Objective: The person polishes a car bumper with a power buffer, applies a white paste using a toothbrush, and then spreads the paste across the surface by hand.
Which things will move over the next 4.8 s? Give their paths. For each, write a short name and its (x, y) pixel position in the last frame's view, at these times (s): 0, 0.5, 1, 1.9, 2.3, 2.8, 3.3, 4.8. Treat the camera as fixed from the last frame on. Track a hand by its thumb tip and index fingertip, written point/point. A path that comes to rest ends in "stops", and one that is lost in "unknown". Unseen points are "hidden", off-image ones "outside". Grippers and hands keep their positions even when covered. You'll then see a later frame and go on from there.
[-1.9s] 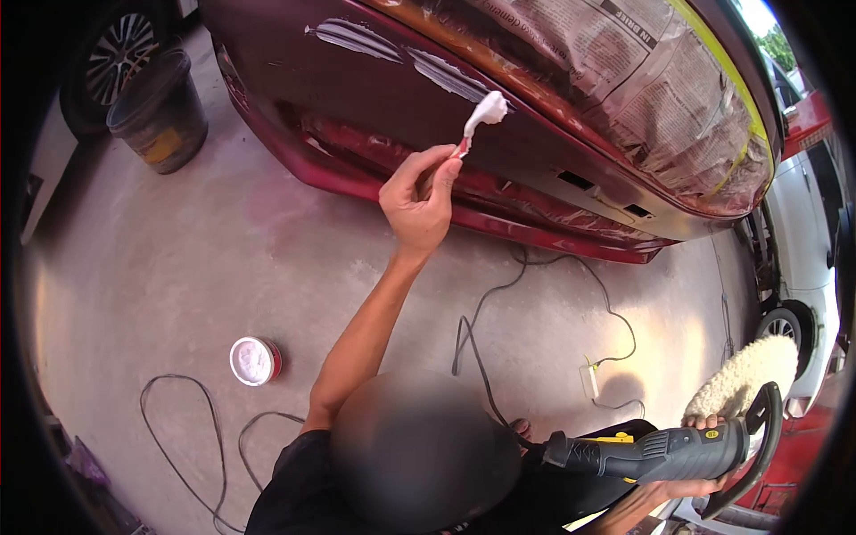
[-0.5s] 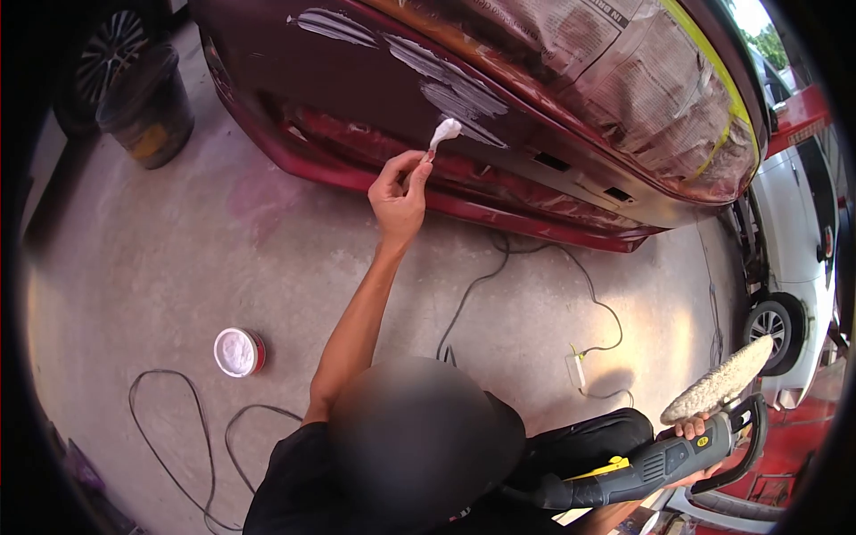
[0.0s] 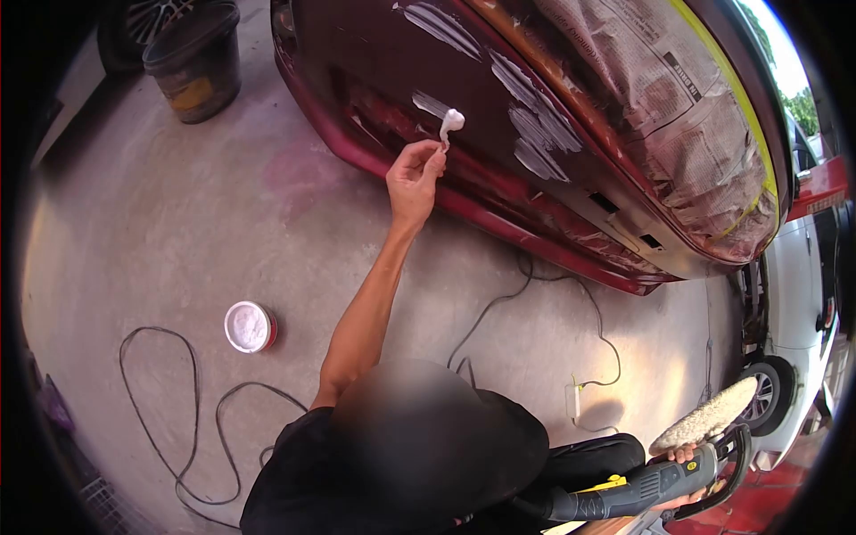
red and white toothbrush: (445, 135) (493, 176) (457, 149) (477, 130) (483, 126) (513, 150) (310, 77) (284, 50)
gray power buffer with wool pad: (675, 476) (677, 471) (679, 469) (679, 459) (676, 455) stops
left hand: (444, 154)/(442, 144) (479, 188)/(478, 181) (447, 170)/(445, 160) (456, 150)/(454, 143) (457, 145)/(457, 138) (473, 146)/(471, 138) (311, 99)/(315, 93) (286, 70)/(290, 66)
right hand: (702, 489)/(699, 442) (704, 481)/(697, 436) (703, 480)/(696, 435) (706, 467)/(693, 425) (705, 464)/(692, 423) stops

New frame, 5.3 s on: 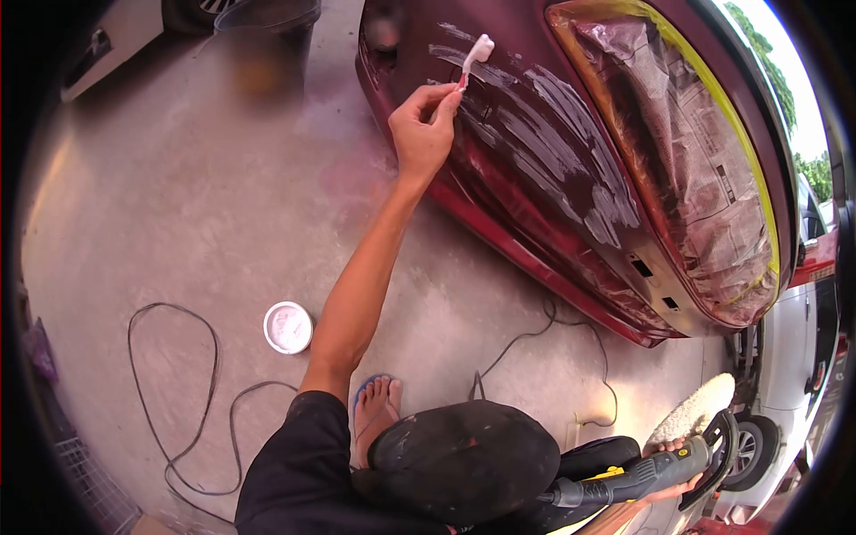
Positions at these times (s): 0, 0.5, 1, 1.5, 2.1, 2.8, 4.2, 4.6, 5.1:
red and white toothbrush: (467, 70) (494, 62) (511, 75) (571, 170) (551, 164) (579, 220) (318, 281) (290, 349) (516, 307)
left hand: (457, 93)/(455, 86) (480, 82)/(465, 91) (489, 92)/(490, 91) (542, 166)/(547, 156) (525, 165)/(528, 154) (561, 230)/(562, 226) (299, 294)/(295, 286) (282, 355)/(282, 351) (501, 316)/(498, 306)
right hand: (698, 471)/(692, 435) (697, 478)/(691, 442) (698, 482)/(689, 445) (699, 484)/(691, 447) (699, 486)/(692, 447) (700, 488)/(691, 450) (694, 497)/(692, 444) (694, 489)/(689, 445) (695, 501)/(699, 451)

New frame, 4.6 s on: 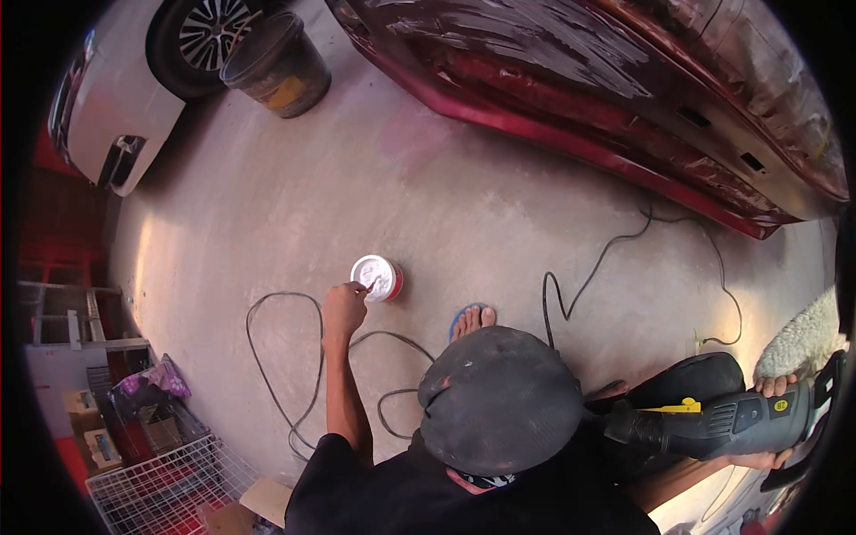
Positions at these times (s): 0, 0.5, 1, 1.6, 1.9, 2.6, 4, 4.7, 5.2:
red and white toothbrush: (369, 288) (515, 188) (796, 210) hidden hidden (814, 183) (788, 187) (790, 155) (821, 169)
gray power buffer with wool pad: (760, 419) (771, 419) (781, 432) (775, 427) (772, 426) stops
left hand: (362, 293)/(363, 291) (486, 198)/(487, 190) (789, 197)/(791, 195) unknown
right hand: (787, 448)/(793, 374) (781, 469)/(799, 386) (782, 472)/(803, 404) (770, 469)/(790, 402) (768, 464)/(786, 400) (776, 458)/(792, 390) stops

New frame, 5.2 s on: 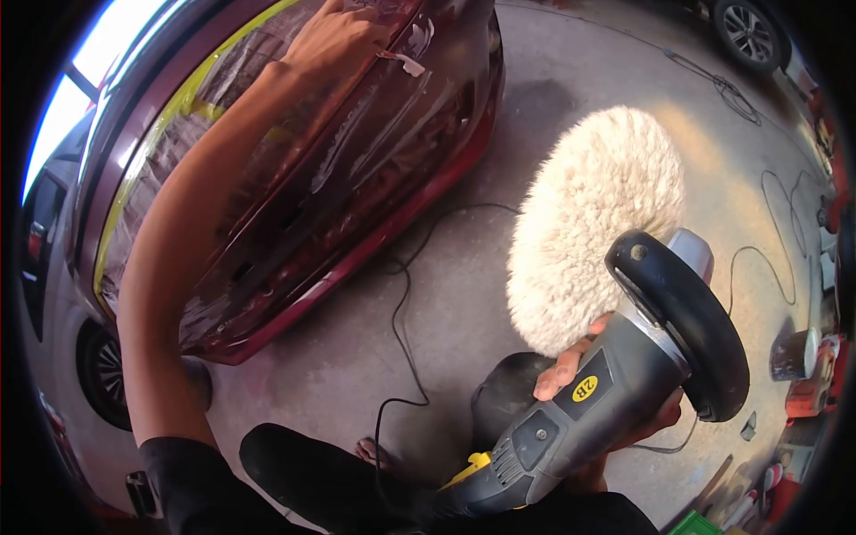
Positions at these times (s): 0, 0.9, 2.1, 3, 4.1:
red and white toothbrush: (397, 59) (386, 80) (337, 180) (445, 80) (403, 94)
gray power buffer with wool pad: (615, 379) (609, 382) (599, 382) (613, 369) (593, 398)
left hand: (378, 48)/(380, 43) (361, 75)/(361, 70) (311, 173)/(314, 170) (438, 76)/(432, 71) (374, 82)/(370, 77)
right hand: (691, 383)/(606, 321) (686, 398)/(607, 320) (684, 398)/(595, 314) (686, 389)/(606, 311) (677, 419)/(592, 334)

